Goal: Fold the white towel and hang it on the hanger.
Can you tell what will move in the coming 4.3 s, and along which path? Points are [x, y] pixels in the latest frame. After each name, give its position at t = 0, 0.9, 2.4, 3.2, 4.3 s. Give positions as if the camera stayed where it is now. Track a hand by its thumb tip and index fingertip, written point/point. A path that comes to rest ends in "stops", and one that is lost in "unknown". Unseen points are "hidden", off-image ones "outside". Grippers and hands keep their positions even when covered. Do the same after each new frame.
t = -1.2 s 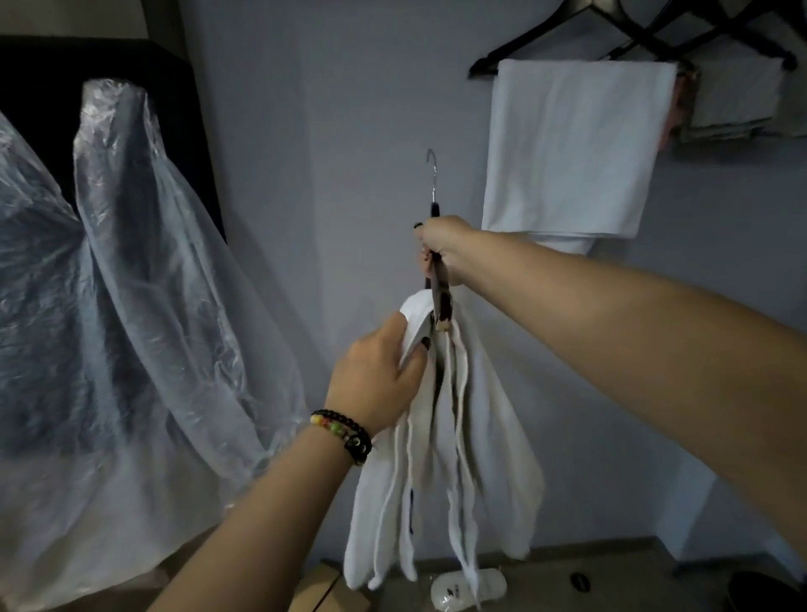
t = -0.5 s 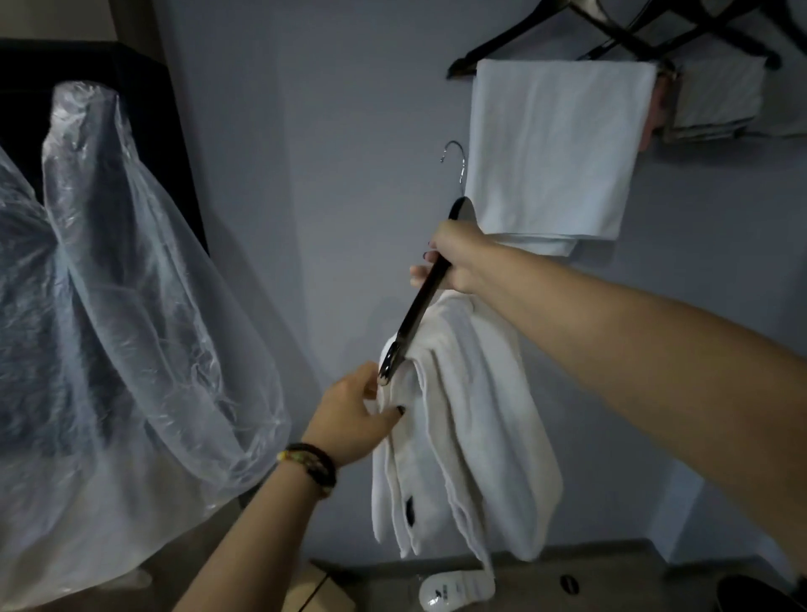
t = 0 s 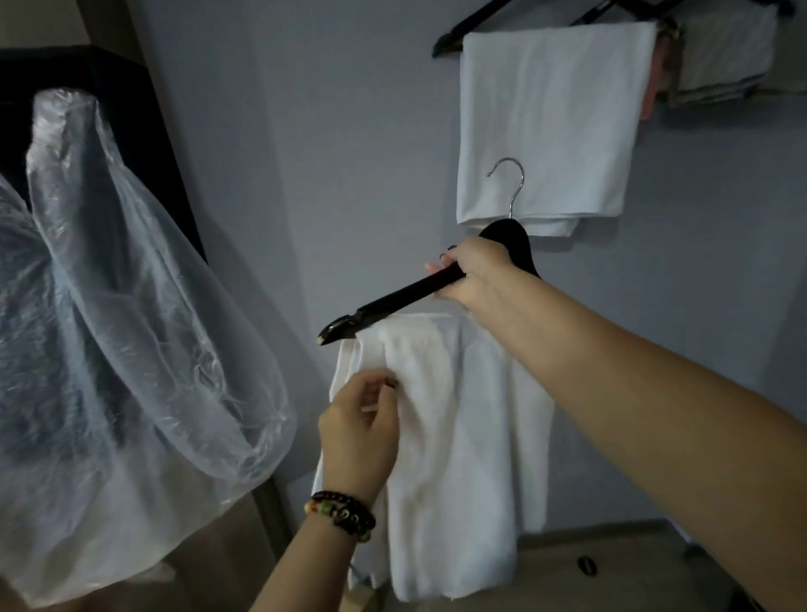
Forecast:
black wooden hanger: [507, 240] [530, 317] [469, 359] [400, 298] [302, 76]
white towel: [441, 448] [479, 501] [549, 535] [413, 431] [341, 201]
left hand: [387, 385]/[395, 376] [377, 418]/[374, 437] [422, 458]/[410, 473] [383, 390]/[390, 396] [271, 116]/[262, 124]
right hand: [448, 263]/[439, 255] [465, 343]/[471, 331] [610, 413]/[639, 454] [379, 339]/[384, 353] [318, 98]/[326, 84]

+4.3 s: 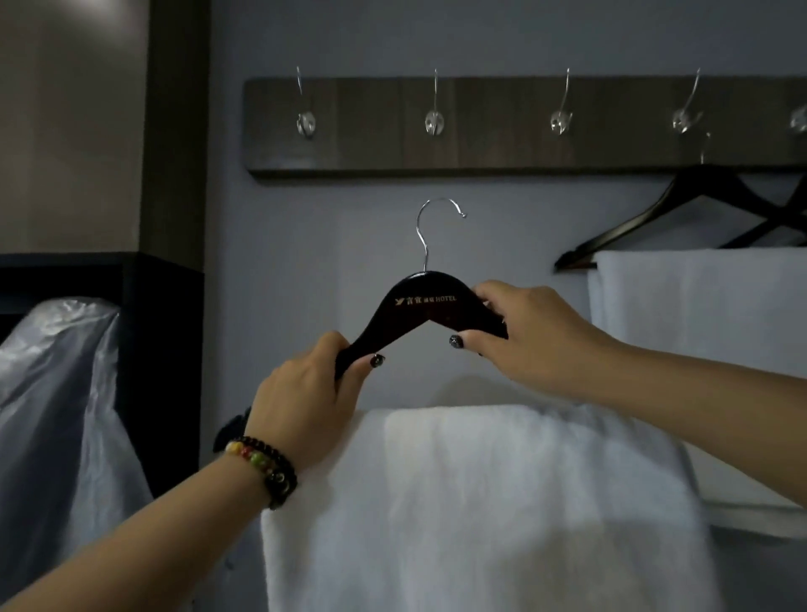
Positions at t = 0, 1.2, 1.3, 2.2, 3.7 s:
black wooden hanger: [426, 300] [424, 187] stops
white towel: [485, 517] [456, 348] [459, 355] [454, 368] [454, 358]
left hand: [368, 352]/[347, 360] [387, 217]/[371, 226] [372, 229]/[362, 224] [350, 243]/[345, 262] [420, 260]/[389, 276]
right hand: [452, 334]/[462, 312] [451, 203]/[458, 183] [470, 209]/[473, 202] [534, 249]/[547, 260] [431, 246]/[443, 252]

